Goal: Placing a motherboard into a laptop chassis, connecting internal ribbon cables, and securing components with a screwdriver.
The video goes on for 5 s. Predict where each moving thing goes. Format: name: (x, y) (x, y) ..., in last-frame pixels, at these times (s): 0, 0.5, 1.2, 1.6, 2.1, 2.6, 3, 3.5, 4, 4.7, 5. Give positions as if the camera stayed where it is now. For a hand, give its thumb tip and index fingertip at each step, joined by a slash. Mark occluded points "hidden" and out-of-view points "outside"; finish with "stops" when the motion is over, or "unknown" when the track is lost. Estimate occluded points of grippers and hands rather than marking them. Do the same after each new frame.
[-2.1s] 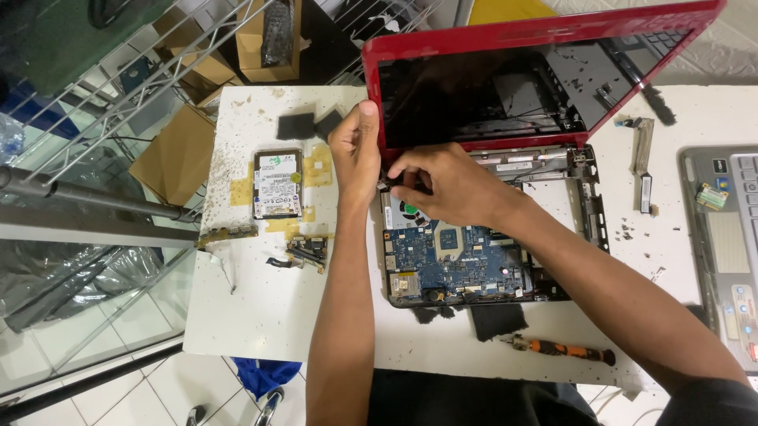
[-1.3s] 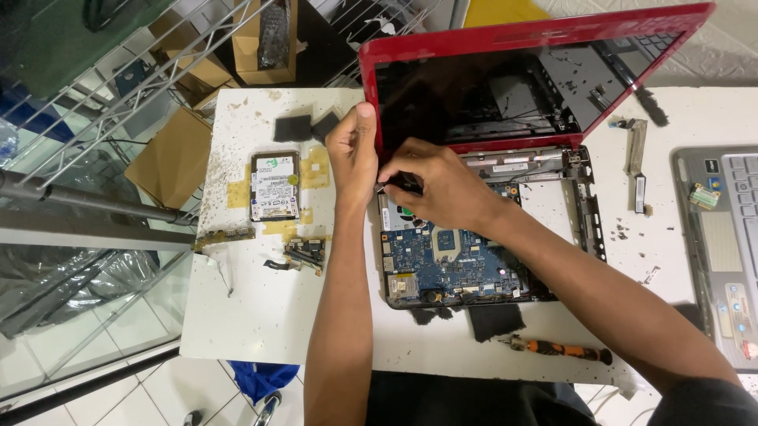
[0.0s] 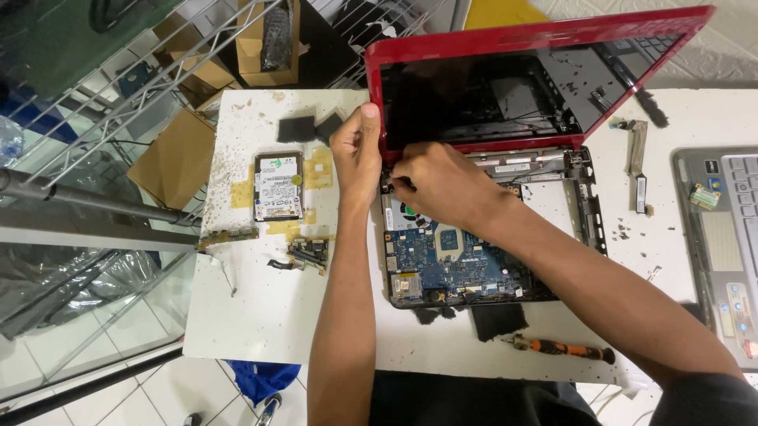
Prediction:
right hand: (400, 182)/(398, 184) (395, 187)/(397, 186) (398, 185)/(401, 181) (399, 184)/(402, 184) (408, 179)/(413, 181) (393, 188)/(395, 183) (393, 189)/(402, 193) (394, 187)/(399, 187) (394, 190)/(405, 196) (390, 188)/(396, 188) (405, 186)/(394, 185)

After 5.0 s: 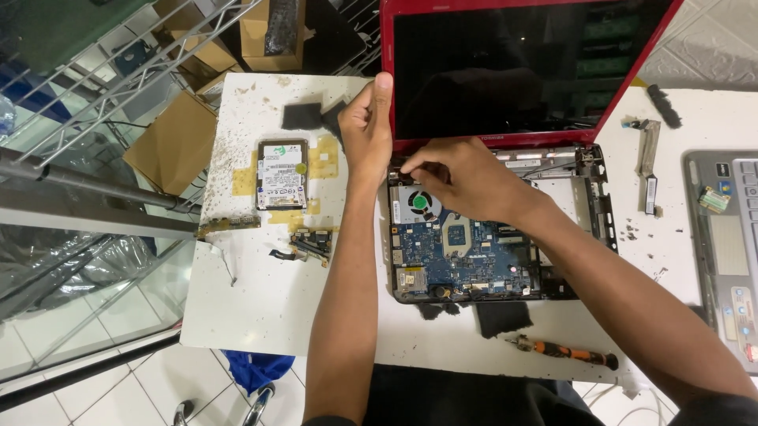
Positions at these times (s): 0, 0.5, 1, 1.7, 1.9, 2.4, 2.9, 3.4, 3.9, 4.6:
left hand: (387, 80)/(387, 122) (386, 81)/(385, 123) (385, 80)/(387, 124) (380, 88)/(403, 99) (381, 88)/(402, 97) (382, 88)/(404, 102) (382, 85)/(403, 109) (381, 84)/(401, 108) (380, 86)/(402, 105) (380, 91)/(403, 98)
right hand: (413, 176)/(401, 174) (427, 189)/(409, 183) (423, 188)/(404, 176) (417, 183)/(415, 182) (414, 180)/(410, 180) (426, 170)/(415, 180) (429, 162)/(420, 172) (415, 179)/(412, 185) (422, 184)/(405, 185) (431, 190)/(403, 186)

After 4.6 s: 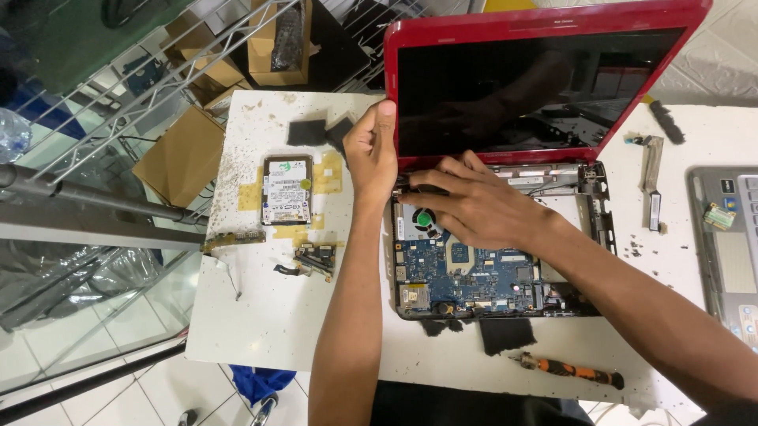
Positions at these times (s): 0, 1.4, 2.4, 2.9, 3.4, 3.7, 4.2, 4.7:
red laptop screen lid: (523, 95) (530, 112) (527, 112) (527, 113) (529, 115) (532, 120) stops
left hand: (385, 111)/(407, 117) (387, 130)/(407, 118) (387, 129)/(406, 124) (387, 130)/(407, 125) (385, 132)/(408, 124) (389, 135)/(410, 127) (389, 141)/(409, 147) (397, 141)/(413, 153)
right hand: (435, 208)/(407, 204) (438, 230)/(415, 213) (434, 220)/(408, 208) (436, 219)/(404, 207) (443, 221)/(411, 209) (443, 230)/(408, 213) (436, 230)/(413, 212) (432, 225)/(413, 201)

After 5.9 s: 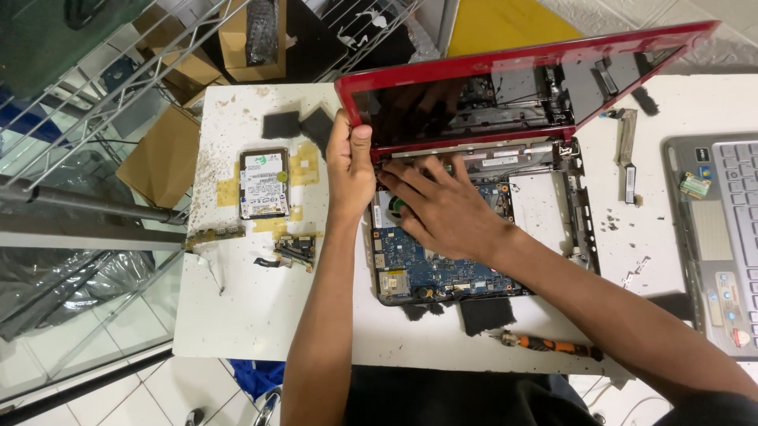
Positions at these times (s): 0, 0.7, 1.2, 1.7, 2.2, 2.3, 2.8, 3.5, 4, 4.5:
red laptop screen lid: (495, 99) (494, 98) (502, 98) (490, 92) (492, 97) (493, 96) (504, 93) (504, 95) stops
orange and black screwdriver: (548, 344) (548, 344) (548, 344) (548, 344) (548, 350) (550, 348) (562, 322) (465, 188) (448, 177) (449, 176)
left hand: (364, 119)/(378, 125) (360, 122)/(374, 125) (367, 125)/(380, 121) (368, 125)/(376, 112) (375, 131)/(380, 115) (375, 128)/(380, 113) (370, 129)/(379, 116) (369, 134)/(381, 145) (411, 163)/(412, 154) (420, 161)/(420, 159)
right hand: (403, 208)/(383, 182) (432, 191)/(408, 188) (676, 190)/(660, 185) (606, 373)/(604, 327) (541, 358)/(540, 342) (550, 362)/(544, 342) (562, 328)/(558, 302) (461, 205)/(453, 180) (430, 186)/(431, 167) (423, 178)/(427, 162)

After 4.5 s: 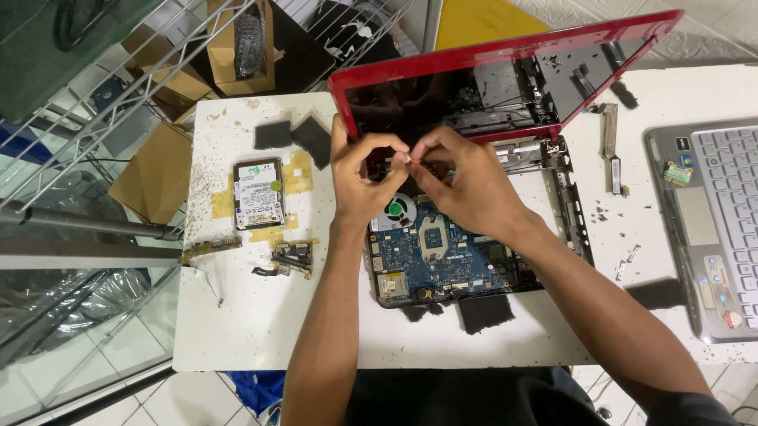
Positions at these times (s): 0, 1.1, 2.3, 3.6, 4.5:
red laptop screen lid: (483, 91) (475, 80) stops
orange and black screwdriver: (434, 170) (435, 172) (439, 173) (450, 179) (447, 173)
left hand: (403, 156)/(403, 154) (401, 152)/(403, 155) (394, 149)/(395, 154) stops
right hand: (407, 172)/(409, 156) (416, 168)/(416, 160) (412, 167)/(410, 171) (434, 176)/(436, 169) (436, 177)/(432, 156)

